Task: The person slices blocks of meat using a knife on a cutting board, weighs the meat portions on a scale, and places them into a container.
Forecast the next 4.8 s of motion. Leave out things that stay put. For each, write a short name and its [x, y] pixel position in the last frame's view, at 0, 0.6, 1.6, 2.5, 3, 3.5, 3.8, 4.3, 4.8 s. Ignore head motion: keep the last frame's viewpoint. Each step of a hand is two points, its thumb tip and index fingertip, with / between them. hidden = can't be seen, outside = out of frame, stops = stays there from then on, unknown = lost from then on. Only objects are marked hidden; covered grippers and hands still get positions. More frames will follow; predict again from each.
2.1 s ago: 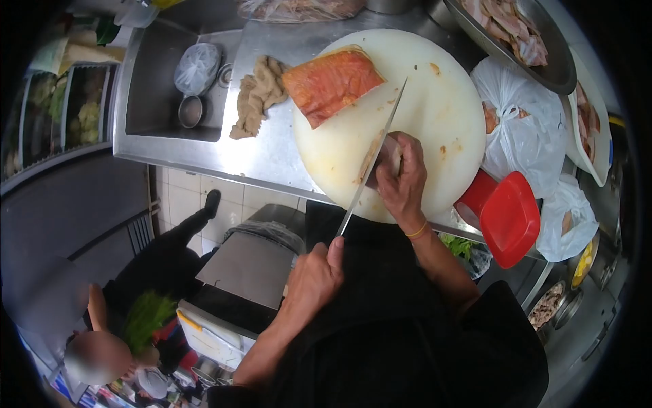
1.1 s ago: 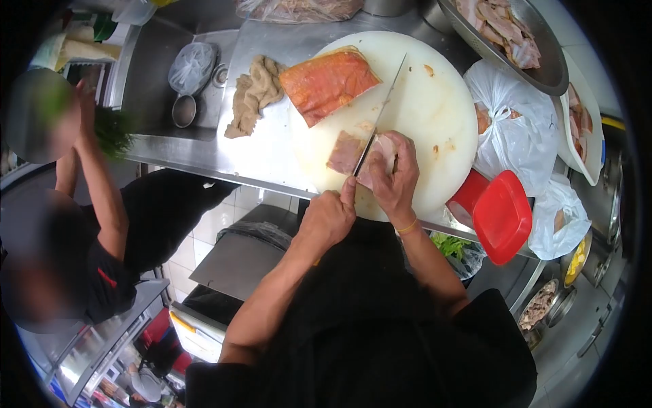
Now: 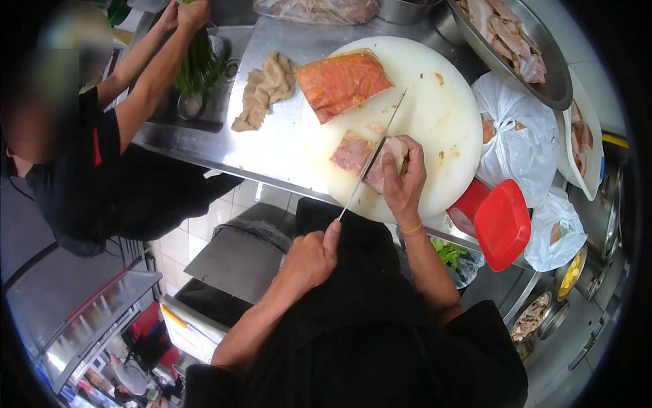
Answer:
long knife with yellow handle: [367, 169] [368, 162] [324, 159] [272, 182] [271, 188] [274, 187] [278, 184] [276, 186] [289, 177]
small block of pork belly: [388, 162] [381, 175] [421, 177] [421, 177] [421, 177] [421, 177] [421, 177] [421, 177] [424, 182]
thin pork slices: [352, 152] [352, 152] [349, 144] [496, 38] hidden hidden hidden hidden hidden
left hand: [335, 223]/[325, 251] [341, 209]/[326, 233] [293, 197]/[301, 238] [253, 237]/[273, 264] [254, 241]/[272, 267] [255, 244]/[273, 270] [255, 241]/[272, 264] [252, 233]/[262, 255] [251, 232]/[260, 253]
right hand: [388, 155]/[397, 139] [355, 190]/[392, 145] [345, 176]/[344, 143] [495, 63]/[503, 51] [418, 154]/[426, 136] [398, 127]/[403, 117] [381, 123]/[384, 116] [461, 285]/[460, 283] [417, 215]/[410, 195]

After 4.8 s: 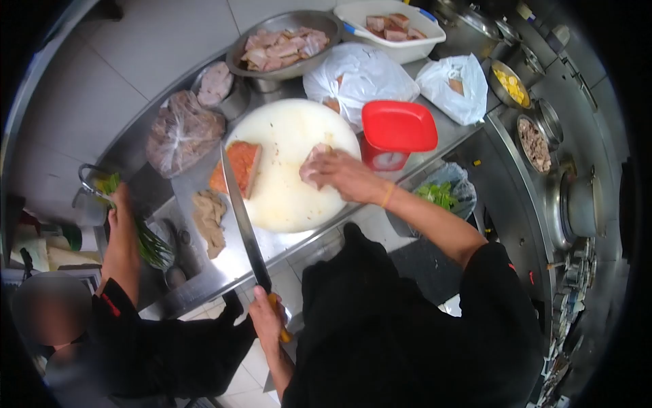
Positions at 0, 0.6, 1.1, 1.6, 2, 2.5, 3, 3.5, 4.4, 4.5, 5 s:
long knife with yellow handle: [249, 237] [237, 236] [280, 198] [302, 219] [310, 216] [305, 183] [320, 175] [318, 169] [289, 196] [296, 186] [439, 180]
small block of pork belly: [317, 165] [297, 158] [392, 11] [378, 22] [384, 19] [384, 19] [384, 19] hidden hidden hidden hidden
large plastic-wrapped meat block: [455, 87] [455, 87] [455, 87] [455, 87] [455, 87] [459, 88] [458, 95] [458, 105] [490, 131] [486, 134] [481, 139]
small white plastic bag: [453, 89] [453, 89] [453, 89] [453, 89] [453, 89] [451, 90] [445, 95] [447, 100] [475, 123] [472, 127] [467, 132]
left hand: [254, 286]/[279, 304] [254, 281]/[283, 294] [315, 238]/[337, 249] [377, 254]/[353, 254] [368, 252]/[340, 241] [346, 233]/[332, 209] [352, 204]/[374, 226] [348, 193]/[368, 216] [303, 231]/[322, 252] [306, 226]/[321, 251] [431, 209]/[410, 227]
right hand: [335, 184]/[315, 178] [306, 174]/[297, 153] [384, 8]/[387, 3] [358, 26]/[368, 16] [436, 30]/[438, 32] [454, 94]/[455, 88] [453, 95]/[446, 97] [455, 101]/[449, 103] [481, 121]/[481, 112] [479, 123]/[477, 114] [478, 131]/[470, 127]

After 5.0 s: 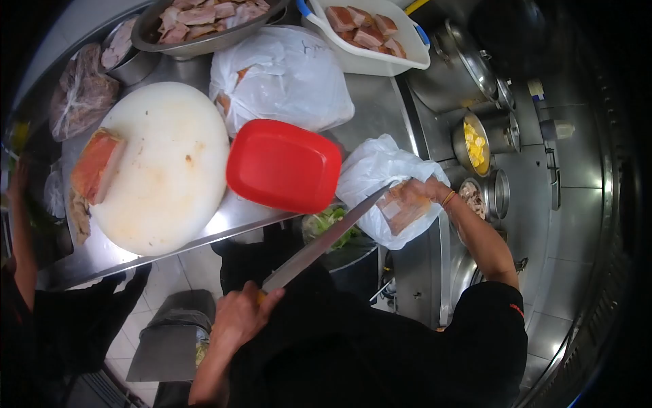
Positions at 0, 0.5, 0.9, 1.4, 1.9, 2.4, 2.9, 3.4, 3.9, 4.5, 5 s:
long knife with yellow handle: [311, 253] [354, 207] [356, 194] [346, 166] [332, 185] [331, 194] [321, 214] [334, 208] [329, 198] [323, 197] [331, 186]
large plastic-wrapped meat block: [404, 205] [419, 194] [420, 178] [415, 172] [407, 169] [394, 148] [385, 141] [369, 145] [369, 145] [380, 155] [399, 162]
small white plastic bag: [390, 190] [418, 183] [424, 167] [411, 159] [410, 163] [400, 160] [394, 158] [380, 161] [389, 151] stops
left hand: [280, 292]/[254, 297] [343, 243]/[318, 251] [350, 227]/[322, 239] [346, 189]/[327, 206] [332, 207]/[309, 219] [326, 218]/[305, 236] [315, 250]/[292, 273] [328, 259]/[307, 285] [319, 235]/[310, 265] [320, 222]/[304, 245] [321, 223]/[300, 238]
right hand: [404, 195]/[398, 184] [423, 194]/[421, 172] [425, 178]/[427, 167] [426, 180]/[428, 164] [426, 177]/[426, 156] [379, 157]/[373, 133] [341, 157]/[355, 136] [346, 129]/[345, 124] [384, 155]/[362, 138] [404, 163]/[399, 140] [422, 167]/[426, 148]

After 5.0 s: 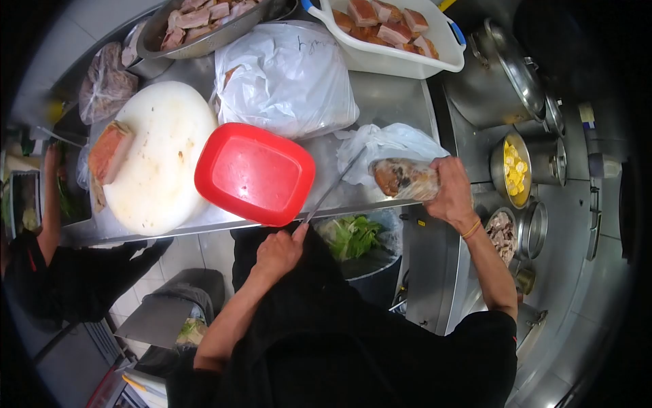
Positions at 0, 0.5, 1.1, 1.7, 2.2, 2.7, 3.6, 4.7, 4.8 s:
long knife with yellow handle: [326, 196] [331, 194] [302, 216] [315, 207] [325, 200] [321, 204] [336, 207] [310, 225] [258, 214]
large plastic-wrapped meat block: [405, 180] [433, 134] [127, 142] [150, 171] [156, 171] stops
small white plastic bag: [390, 155] [390, 155] [390, 155] [390, 155] [390, 155] [390, 155] [398, 160] [360, 252] [360, 252]
small meat scrap: hidden [353, 146] [353, 146] [353, 146] [267, 127] [347, 165] hidden hidden hidden
left hand: [306, 234]/[284, 245] [313, 225]/[295, 242] [303, 224]/[299, 236] [303, 236]/[303, 216] [304, 228]/[295, 221] [303, 226]/[283, 237] [307, 253]/[281, 266] [270, 281]/[261, 290] [226, 285]/[230, 296]
right hand: [430, 190]/[435, 167] [475, 157]/[491, 121] [111, 147]/[89, 116] [155, 191]/[134, 184] [270, 118]/[287, 120] [346, 141]/[347, 133] [404, 182]/[448, 173] [402, 225]/[411, 226] [392, 207]/[401, 209]

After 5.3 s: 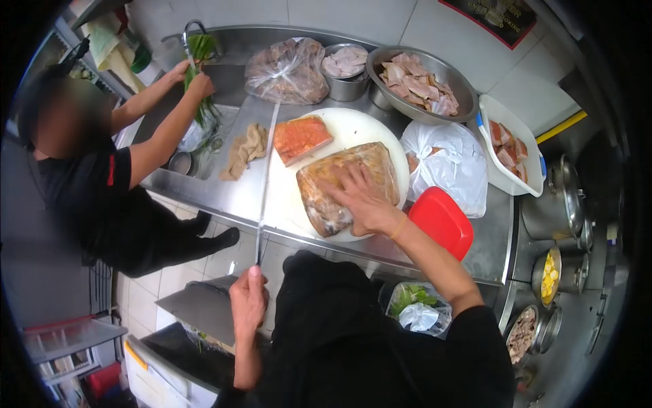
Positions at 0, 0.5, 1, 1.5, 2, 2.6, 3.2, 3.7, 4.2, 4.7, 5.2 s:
long knife with yellow handle: [264, 204] [226, 182] [243, 169] [245, 167] [250, 173] [251, 192] [226, 203] [242, 194] [261, 189] [252, 197] [252, 188]
pork belly slab with orange skin: [303, 139] [303, 139] [303, 139] [303, 139] [303, 139] [303, 139] [307, 165] [327, 185] [327, 185] [327, 184] [341, 204]
large plastic-wrapped meat block: [347, 188] [349, 183] [370, 157] [370, 147] [368, 140] [365, 126] [360, 127] [361, 124] [357, 117] stops
left hand: [254, 264]/[265, 285] [213, 230]/[224, 256] [229, 219]/[239, 243] [231, 213]/[240, 239] [236, 210]/[243, 239] [232, 229]/[237, 257] [214, 248]/[225, 272] [230, 232]/[238, 258] [246, 227]/[253, 254] [240, 232]/[247, 258] [235, 225]/[241, 251]
right hand: [355, 222]/[324, 178] [324, 240]/[303, 193] [351, 207]/[339, 165] [353, 192]/[341, 150] [343, 176]/[346, 137] [324, 137]/[341, 107] [299, 186]/[316, 146] [351, 155]/[398, 132] [346, 147]/[391, 126] [322, 207]/[341, 167] [335, 226]/[350, 184]

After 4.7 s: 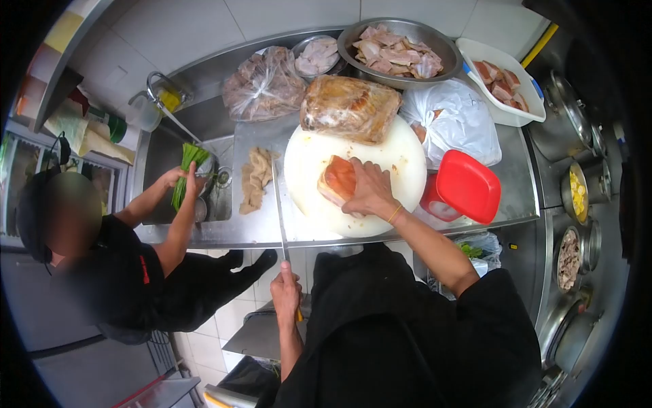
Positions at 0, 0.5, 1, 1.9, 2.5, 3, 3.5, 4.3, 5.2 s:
long knife with yellow handle: [281, 222] [278, 215] [297, 207] [308, 203] [297, 219] [309, 215] [307, 220] [307, 219] [329, 238]
pork belly slab with orange skin: [347, 184] [369, 199] [363, 195] [467, 180] [469, 185] [469, 185] [467, 182] [370, 207] [348, 195]
left hand: [283, 261]/[298, 281] [276, 256]/[290, 277] [291, 255]/[301, 275] [307, 246]/[315, 269] [296, 260]/[307, 280] [297, 258]/[303, 278] [297, 267]/[305, 287] [302, 269]/[312, 290] [317, 288]/[318, 310]
right hand: [352, 208]/[355, 162] [371, 222]/[371, 177] [364, 218]/[360, 174] [469, 205]/[475, 163] [368, 224]/[372, 192] [343, 238]/[347, 233] [463, 202]/[474, 163] [372, 218]/[356, 197] [346, 205]/[342, 184]

